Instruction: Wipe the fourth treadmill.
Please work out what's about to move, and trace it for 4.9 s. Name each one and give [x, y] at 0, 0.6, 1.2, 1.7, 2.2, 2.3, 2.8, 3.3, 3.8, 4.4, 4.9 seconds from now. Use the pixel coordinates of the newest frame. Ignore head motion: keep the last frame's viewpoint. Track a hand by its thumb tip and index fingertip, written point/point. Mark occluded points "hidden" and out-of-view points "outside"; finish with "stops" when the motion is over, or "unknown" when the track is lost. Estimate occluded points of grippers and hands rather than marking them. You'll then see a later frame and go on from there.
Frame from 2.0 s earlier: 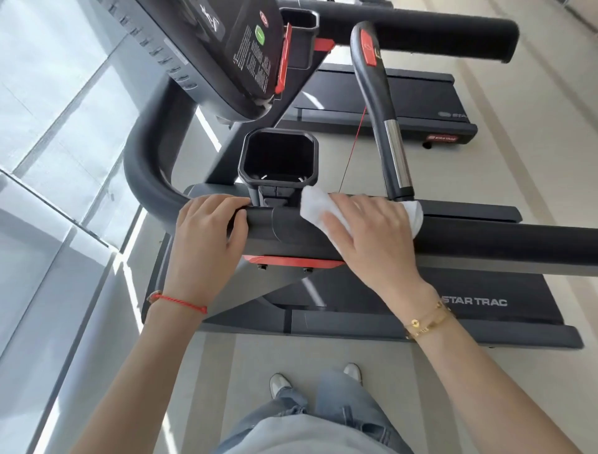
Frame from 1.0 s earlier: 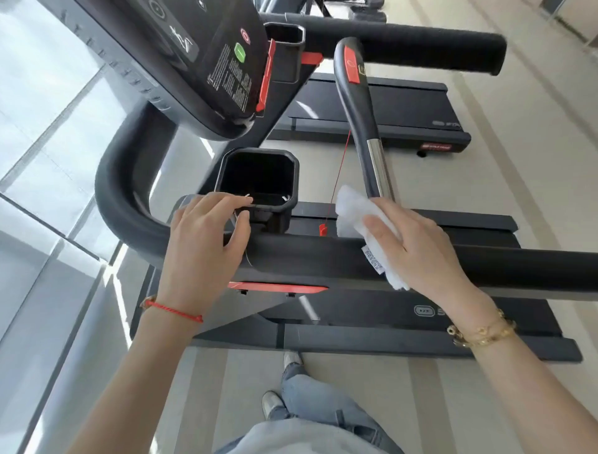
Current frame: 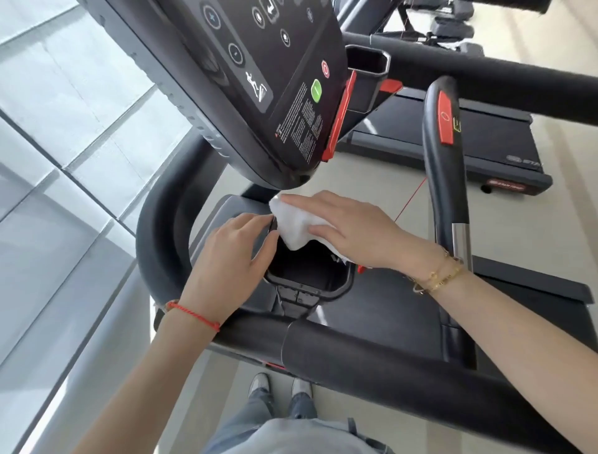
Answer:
white cleaning cloth: [299, 223] [327, 227] [337, 237] [341, 252] [332, 239] [321, 227] [327, 226] [338, 244] [340, 247] [316, 225] [307, 221]
left hand: [274, 233]/[275, 220] [274, 232]/[274, 218] [274, 231]/[273, 217] [275, 229]/[274, 218] [274, 228]/[273, 216] [274, 228]/[274, 216] [273, 228]/[273, 212] [278, 232]/[276, 203] stops
right hand: [309, 221]/[283, 193] [332, 226]/[320, 202] [334, 242]/[340, 202] [335, 262]/[361, 219] [332, 245]/[339, 199] [329, 224]/[318, 191] [332, 224]/[321, 204] [332, 250]/[350, 205] [333, 256]/[352, 213] [322, 220]/[313, 193] [314, 214]/[300, 192]

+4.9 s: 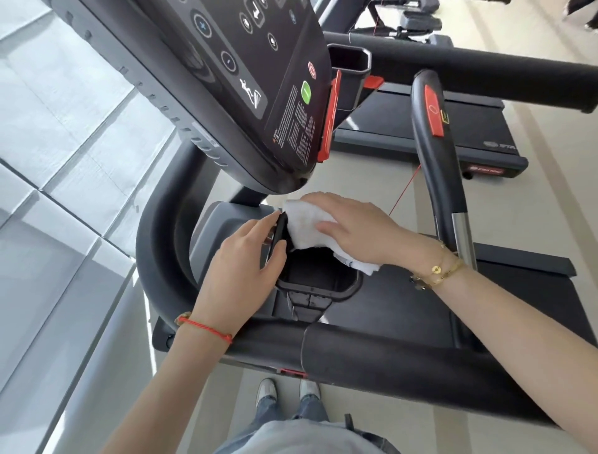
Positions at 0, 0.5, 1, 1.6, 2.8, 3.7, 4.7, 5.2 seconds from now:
white cleaning cloth: [309, 225] [305, 227] [329, 229] [336, 292] [345, 253] [329, 228] [324, 228] [309, 223]
right hand: [316, 217]/[299, 196] [311, 217]/[290, 197] [335, 226]/[335, 198] [343, 304]/[339, 248] [353, 258]/[343, 219] [335, 219]/[324, 208] [330, 218]/[319, 206] [318, 210]/[312, 206]

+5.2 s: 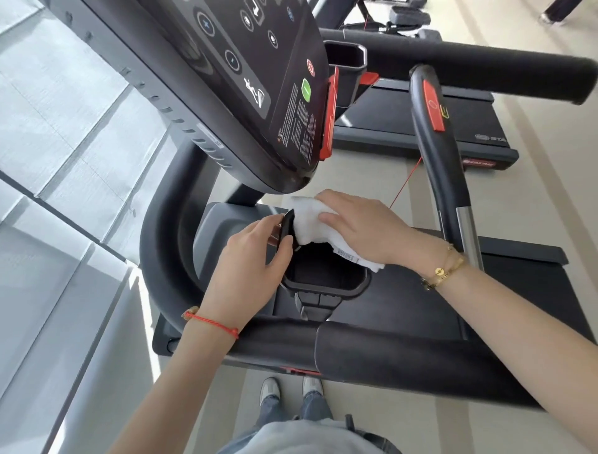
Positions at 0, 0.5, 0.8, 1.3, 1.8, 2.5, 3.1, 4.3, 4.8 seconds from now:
white cleaning cloth: [314, 223] [325, 224] [343, 230] [342, 226] [346, 234] [323, 228] [336, 227] [306, 225] [306, 226]
right hand: [323, 209]/[316, 205] [333, 211]/[324, 203] [344, 229]/[348, 200] [342, 227]/[348, 208] [344, 237]/[351, 205] [327, 219]/[310, 199] [339, 223]/[335, 199] [313, 214]/[296, 199] [312, 213]/[288, 197]

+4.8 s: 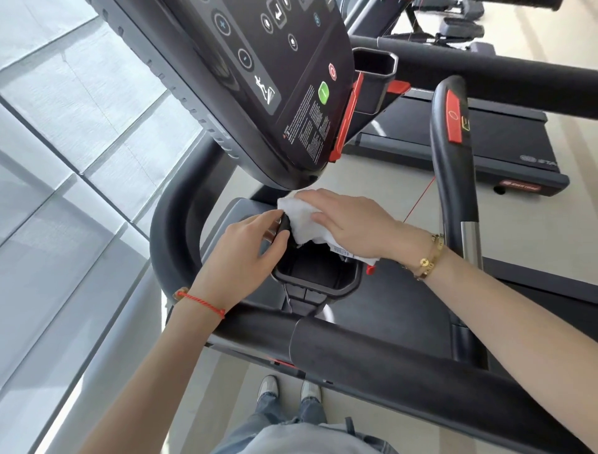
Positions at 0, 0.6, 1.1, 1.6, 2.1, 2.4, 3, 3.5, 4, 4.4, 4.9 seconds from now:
white cleaning cloth: [306, 222] [324, 223] [338, 230] [310, 267] [301, 286] [276, 274] [343, 204] [328, 227] [323, 226] [337, 230] [346, 254]
left hand: [285, 231]/[290, 211] [284, 230]/[289, 210] [286, 224]/[292, 203] [271, 214]/[293, 201] [269, 219]/[291, 202] [270, 218]/[291, 202] [282, 226]/[291, 210] [286, 224]/[291, 211] stops
right hand: [313, 210]/[293, 193] [330, 214]/[317, 194] [343, 217]/[344, 203] [319, 273]/[322, 228] [303, 291]/[314, 289] [276, 273]/[297, 289] [346, 205]/[349, 181] [330, 218]/[326, 204] [326, 219]/[317, 200] [341, 225]/[337, 207] [340, 256]/[366, 228]

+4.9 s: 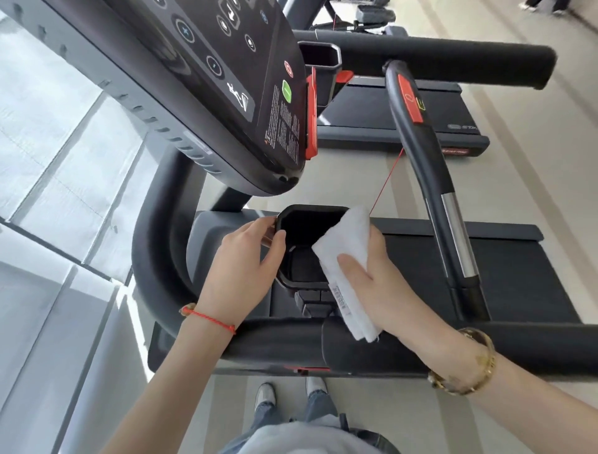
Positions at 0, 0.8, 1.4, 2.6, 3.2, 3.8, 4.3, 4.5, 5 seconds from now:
white cleaning cloth: [345, 247] [296, 230] [301, 224] [296, 286] [283, 288] [323, 216] [319, 225] [299, 221] [310, 222]
left hand: [281, 230]/[282, 219] [278, 231]/[281, 230] [280, 229]/[277, 222] [267, 222]/[281, 206] [269, 224]/[283, 206] [285, 235]/[283, 206] [285, 234]/[282, 212] [284, 234]/[283, 218] [285, 233]/[283, 210]
right hand: [342, 251]/[358, 218] [292, 209]/[268, 201] [305, 211]/[288, 196] [295, 285]/[291, 250] [281, 279]/[305, 285] [327, 214]/[320, 188] [319, 217]/[306, 196] [301, 214]/[286, 196] [313, 212]/[299, 195]

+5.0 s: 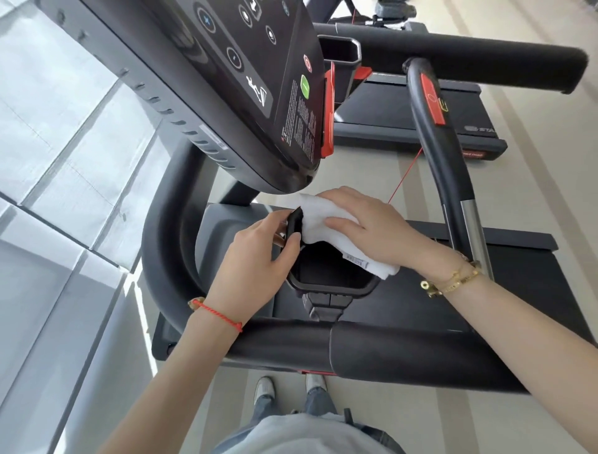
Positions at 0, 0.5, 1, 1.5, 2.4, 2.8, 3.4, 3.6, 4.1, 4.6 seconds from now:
white cleaning cloth: [322, 223] [342, 223] [318, 225] [321, 222] [353, 223] [358, 247] [346, 271] [297, 283] [299, 280] [360, 212]
left hand: [296, 233]/[296, 209] [298, 235]/[294, 212] [295, 244]/[287, 221] [293, 249]/[284, 226] [302, 233]/[300, 204] [302, 231]/[303, 208] [285, 212]/[304, 206] [283, 211]/[304, 208] [291, 219]/[301, 204] [293, 225]/[301, 204]
right hand: [326, 212]/[313, 195] [345, 217]/[346, 187] [323, 217]/[298, 193] [325, 218]/[299, 193] [350, 221]/[355, 193] [354, 246]/[374, 212] [348, 274]/[329, 243] [286, 283]/[311, 288] [295, 285]/[322, 289] [363, 218]/[362, 189]

